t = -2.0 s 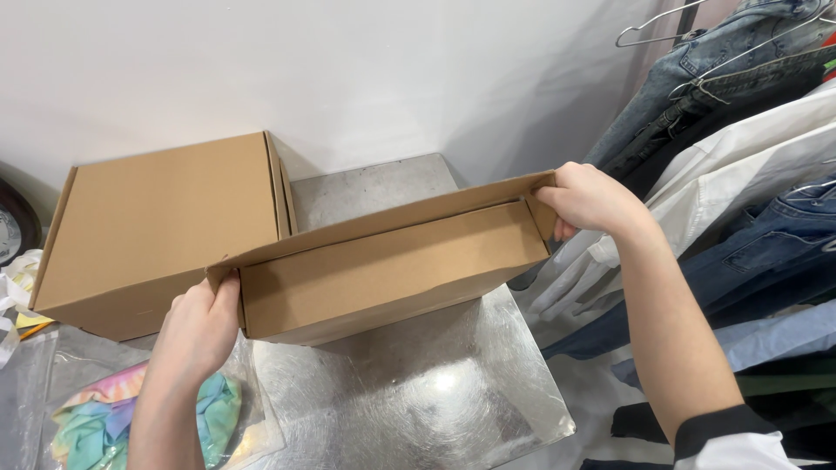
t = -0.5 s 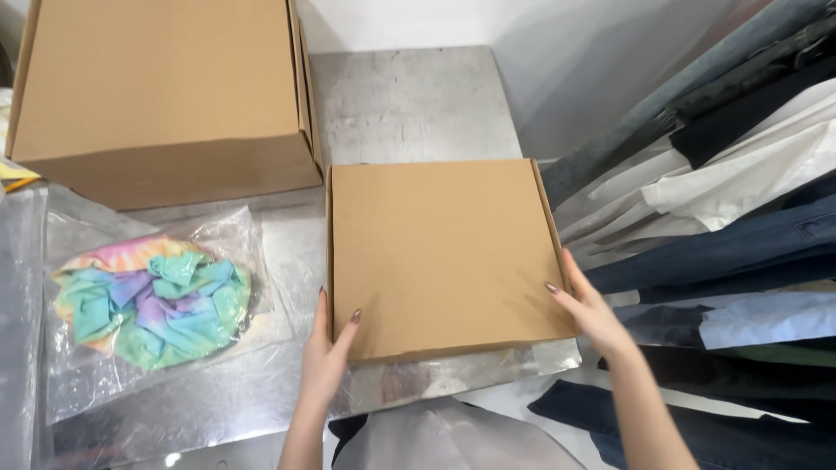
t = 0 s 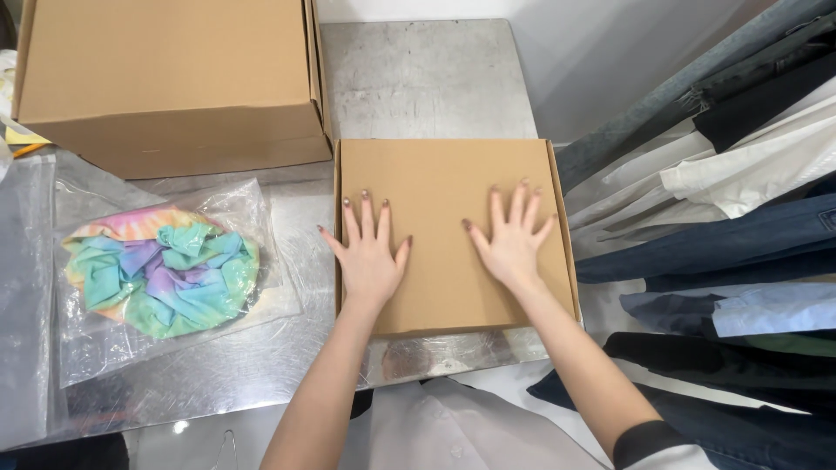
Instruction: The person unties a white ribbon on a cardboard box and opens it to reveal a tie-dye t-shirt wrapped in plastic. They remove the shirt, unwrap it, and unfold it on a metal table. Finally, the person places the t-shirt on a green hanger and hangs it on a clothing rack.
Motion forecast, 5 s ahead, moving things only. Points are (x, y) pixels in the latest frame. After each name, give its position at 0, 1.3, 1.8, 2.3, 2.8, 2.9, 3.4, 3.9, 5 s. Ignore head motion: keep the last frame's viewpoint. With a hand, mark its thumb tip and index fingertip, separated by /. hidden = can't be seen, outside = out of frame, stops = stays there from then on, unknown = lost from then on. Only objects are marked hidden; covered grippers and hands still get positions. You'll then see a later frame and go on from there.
brown cardboard box: (452, 235) (364, 69) outside stops
tie-dye t-shirt: (162, 272) (162, 272) (162, 272) (162, 272) (159, 284) (162, 286) (274, 269) (324, 274) (221, 275)
clear plastic bag: (172, 277) (172, 277) (172, 277) (172, 277) (164, 285) (166, 285) (272, 284) (323, 283) (245, 272)
left hand: (405, 239)/(384, 205) (151, 150)/(127, 110) outside outside (73, 310)/(57, 313) (73, 312)/(64, 314) (185, 325)/(203, 319) (245, 305)/(240, 275) (93, 308)/(101, 299)
right hand: (472, 227)/(495, 192) (538, 126)/(533, 94) (195, 5)/(266, 2) (223, 58)/(250, 13) (226, 253)/(254, 241) (231, 253)/(252, 248) (339, 212)/(348, 209) (373, 282)/(386, 288) (249, 280)/(249, 264)

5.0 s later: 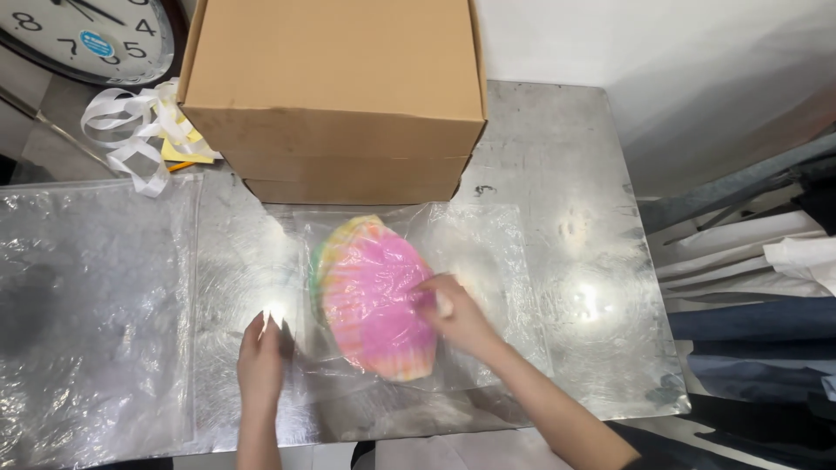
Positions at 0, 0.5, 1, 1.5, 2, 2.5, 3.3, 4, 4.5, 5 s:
tie-dye t-shirt: (375, 299) (377, 292) (369, 298) (369, 298) (369, 298) (377, 310) (387, 317) (577, 319) (600, 301) (607, 298)
clear plastic bag: (415, 300) (417, 300) (422, 298) (422, 313) (413, 315) (425, 322) (430, 325) (420, 311) (408, 301) (420, 317)
left hand: (273, 321)/(263, 312) (438, 303)/(414, 265) (438, 306)/(415, 272) (482, 290)/(474, 299) (494, 298)/(482, 305) (333, 309)/(322, 281) (338, 308)/(323, 280) (335, 303)/(316, 274) (331, 303)/(305, 284) (299, 315)/(294, 321)
right hand: (422, 308)/(419, 293) (528, 287)/(538, 281) (528, 290)/(526, 296) (488, 327)/(477, 321) (433, 285)/(425, 259) (422, 277)/(417, 270) (406, 300)/(411, 278) (621, 304)/(616, 294) (628, 291)/(648, 276) (518, 325)/(534, 321)

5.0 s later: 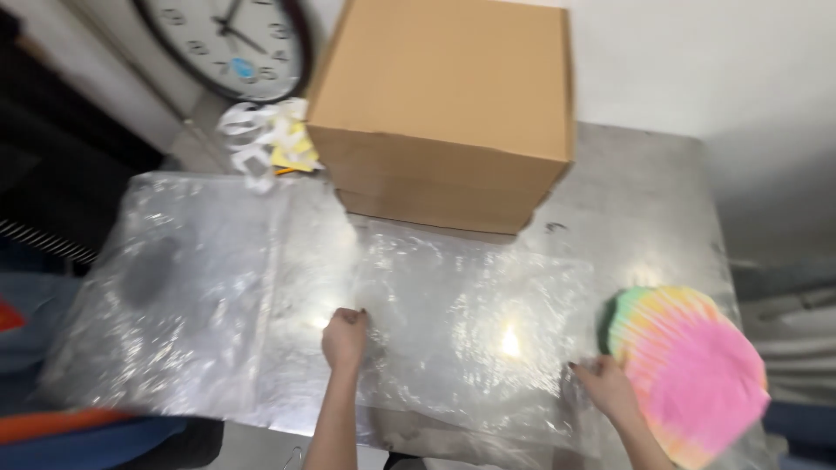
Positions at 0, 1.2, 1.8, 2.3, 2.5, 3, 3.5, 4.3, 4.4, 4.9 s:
tie-dye t-shirt: (686, 372) (686, 372) (686, 372) (667, 356) (662, 361) (666, 350) (558, 301) (578, 356) (572, 377) (544, 384)
clear plastic bag: (470, 337) (147, 297) (164, 295) (304, 222) stops
left hand: (360, 313)/(355, 317) (143, 403)/(143, 403) (288, 312)/(270, 283) unknown
right hand: (571, 365)/(589, 366) (258, 270)/(256, 234) (319, 295)/(322, 271) (637, 324)/(663, 310) (716, 366)/(765, 387) (721, 352)/(746, 348) (551, 388)/(542, 351) (533, 371)/(545, 352) (542, 369)/(542, 348) (595, 336)/(605, 324)

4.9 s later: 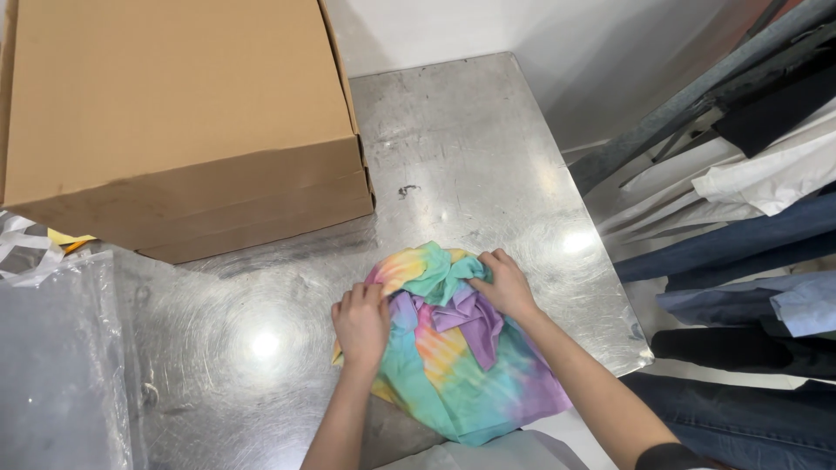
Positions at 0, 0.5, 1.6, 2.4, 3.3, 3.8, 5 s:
tie-dye t-shirt: (451, 342) (456, 337) (425, 314) (427, 320) (419, 335) (416, 333) (416, 319)
left hand: (383, 302)/(380, 290) (347, 292)/(331, 291) (272, 354)/(237, 352) (382, 293)/(379, 285) (203, 323)/(174, 321) (356, 315)/(326, 290) (386, 279)/(368, 250)
right hand: (471, 284)/(476, 268) (510, 292)/(519, 270) (478, 208)/(490, 199) (490, 317)/(503, 317) (572, 245)/(591, 231) (502, 312)/(522, 283) (440, 270)/(450, 239)

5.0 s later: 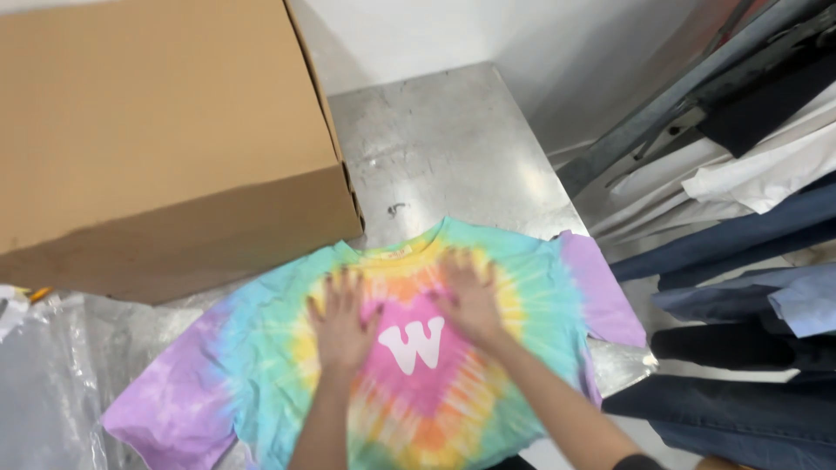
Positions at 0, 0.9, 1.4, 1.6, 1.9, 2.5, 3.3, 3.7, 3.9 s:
left hand: (376, 306)/(356, 276) (241, 357)/(211, 331) (191, 377)/(154, 361) (187, 381)/(144, 374) (392, 331)/(376, 295) (350, 335)/(328, 307) (327, 423)/(296, 391) (352, 339)/(326, 313) (348, 299)/(325, 271)
right hand: (433, 293)/(441, 260) (516, 268)/(535, 241) (479, 305)/(491, 270) (547, 289)/(570, 260) (416, 333)/(412, 298) (461, 319)/(467, 284) (502, 341)/(515, 304) (445, 296)/(450, 256) (425, 281)/(431, 244)

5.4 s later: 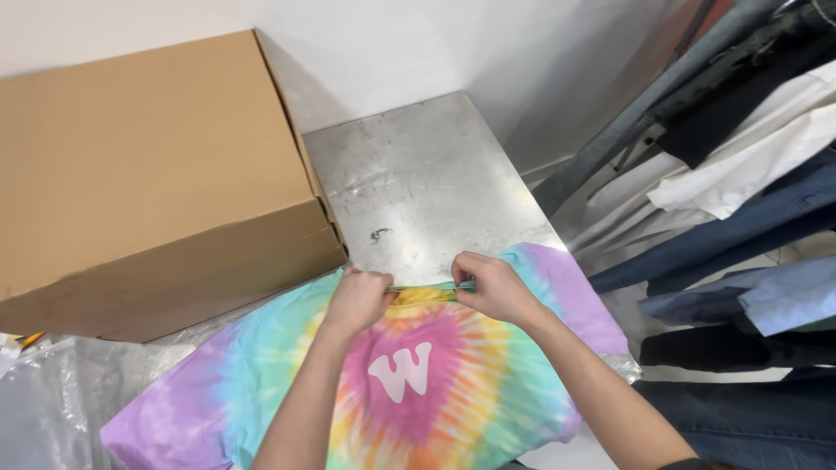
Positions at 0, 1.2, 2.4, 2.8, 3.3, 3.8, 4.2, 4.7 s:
tie-dye t-shirt: (405, 379) (612, 468) outside outside outside outside outside outside
left hand: (393, 299)/(387, 295) (543, 396)/(513, 412) outside outside outside outside/(827, 410) (794, 381)/(778, 403) (816, 405)/(796, 425)
right hand: (460, 296)/(462, 284) (786, 381)/(808, 389) outside outside outside outside outside outside

